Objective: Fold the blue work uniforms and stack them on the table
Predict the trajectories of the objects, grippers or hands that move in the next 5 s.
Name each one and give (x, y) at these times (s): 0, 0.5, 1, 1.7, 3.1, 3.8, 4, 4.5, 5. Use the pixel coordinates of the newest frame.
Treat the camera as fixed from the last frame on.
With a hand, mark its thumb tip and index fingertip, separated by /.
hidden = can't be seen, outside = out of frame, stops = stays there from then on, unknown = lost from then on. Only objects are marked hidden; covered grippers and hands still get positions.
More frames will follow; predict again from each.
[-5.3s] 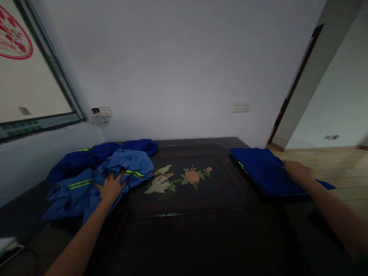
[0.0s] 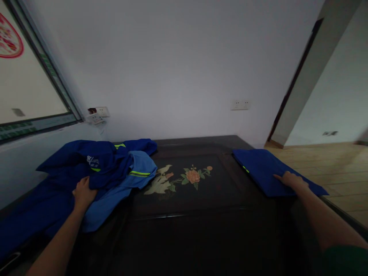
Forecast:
dark blue work shirt with reflective stripes: (78, 176) (51, 192) stops
dark blue work shirt with reflective stripes: (270, 172) (273, 160) (278, 143) (219, 219) (164, 115) (154, 207) (170, 216) (134, 200) (115, 162)
left hand: (99, 183)/(96, 176) (102, 188)/(94, 181) (112, 166)/(103, 156) (194, 208)/(200, 184) (60, 6)/(120, 58) (145, 163)/(149, 159) (158, 210)/(157, 184) (115, 178)/(108, 169) (122, 173)/(115, 157)

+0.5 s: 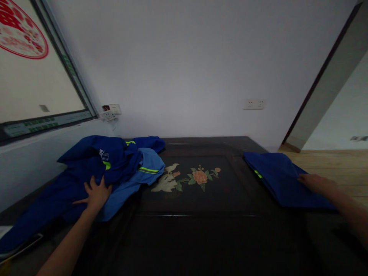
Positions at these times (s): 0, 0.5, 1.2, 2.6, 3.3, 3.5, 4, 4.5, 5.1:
dark blue work shirt with reflective stripes: (291, 167) (297, 148) (226, 213) (175, 117) (162, 205) (177, 215) (142, 201) (125, 160) (124, 164)
left hand: (112, 183)/(105, 175) (122, 163)/(114, 153) (202, 214)/(208, 189) (75, 3)/(132, 57) (153, 163)/(157, 159) (164, 211)/(164, 184) (125, 177)/(118, 166) (131, 171)/(125, 154) (133, 177)/(130, 169)

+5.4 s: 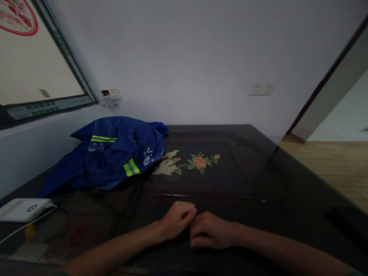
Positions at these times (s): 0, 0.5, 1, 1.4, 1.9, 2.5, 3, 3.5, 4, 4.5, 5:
dark blue work shirt with reflective stripes: (124, 147) (124, 147) (124, 147) (124, 147) (124, 147) (124, 147) (124, 147) (123, 149) (150, 152) (186, 170) (210, 200)
left hand: (193, 203)/(185, 214) (200, 214)/(189, 224) (198, 214)/(188, 223) (199, 213)/(187, 222) (199, 214)/(187, 222) (199, 213)/(187, 222) (121, 159)/(120, 150) (101, 170)/(95, 168) (165, 159)/(165, 151) (162, 161)/(158, 150) (178, 164)/(181, 169)
right hand: (191, 244)/(198, 246) (187, 237)/(202, 241) (188, 235)/(204, 237) (187, 234)/(202, 241) (186, 233)/(201, 240) (187, 234)/(202, 237) (185, 235)/(201, 237) (183, 232)/(200, 240) (168, 197)/(174, 170) (228, 164)/(226, 166) (218, 164)/(217, 165)

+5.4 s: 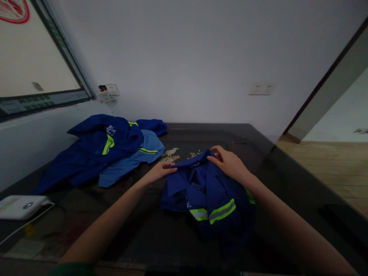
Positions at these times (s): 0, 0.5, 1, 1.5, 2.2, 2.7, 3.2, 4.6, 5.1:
dark blue work shirt with reflective stripes: (210, 195) (208, 196) (215, 199) (220, 208) (209, 204) (210, 202) (211, 202) (230, 174) (216, 127)
left hand: (178, 170)/(178, 168) (168, 163)/(168, 161) (174, 166)/(178, 166) (173, 168)/(174, 167) (175, 175)/(177, 173) (175, 172)/(174, 171) (169, 173)/(171, 168) (161, 105)/(157, 96) unknown
right hand: (210, 157)/(210, 152) (225, 162)/(223, 151) (240, 158)/(233, 166) (250, 206)/(247, 208) (230, 183)/(230, 177) (230, 199)/(225, 182) (238, 185)/(232, 175) (305, 134)/(288, 140) unknown

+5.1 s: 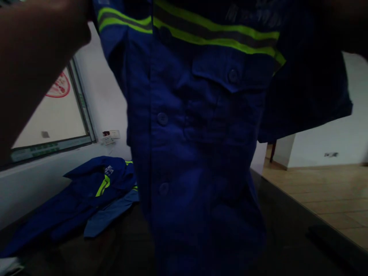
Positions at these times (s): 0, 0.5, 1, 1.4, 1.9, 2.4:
dark blue work shirt with reflective stripes: (195, 165) (185, 140) (196, 224) (197, 240) (199, 210) (199, 210)

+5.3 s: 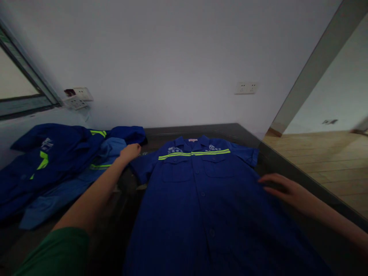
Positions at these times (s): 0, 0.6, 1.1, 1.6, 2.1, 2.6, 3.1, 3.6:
dark blue work shirt with reflective stripes: (198, 195) (192, 194) (192, 194) (192, 188) (189, 183) (190, 181) (190, 184) (188, 181)
left hand: (140, 150)/(138, 152) (142, 152)/(140, 153) (139, 155)/(135, 159) (154, 145)/(153, 142) (168, 142)/(167, 144) (165, 136)/(165, 135) (165, 145)/(164, 146) (160, 136)/(162, 138)
right hand: (254, 178)/(249, 174) (227, 158)/(230, 152) (238, 157)/(239, 152) (224, 144)/(224, 143) (214, 141)/(215, 142) (216, 136)/(217, 133) (215, 140)/(215, 139) (218, 135)/(218, 134)

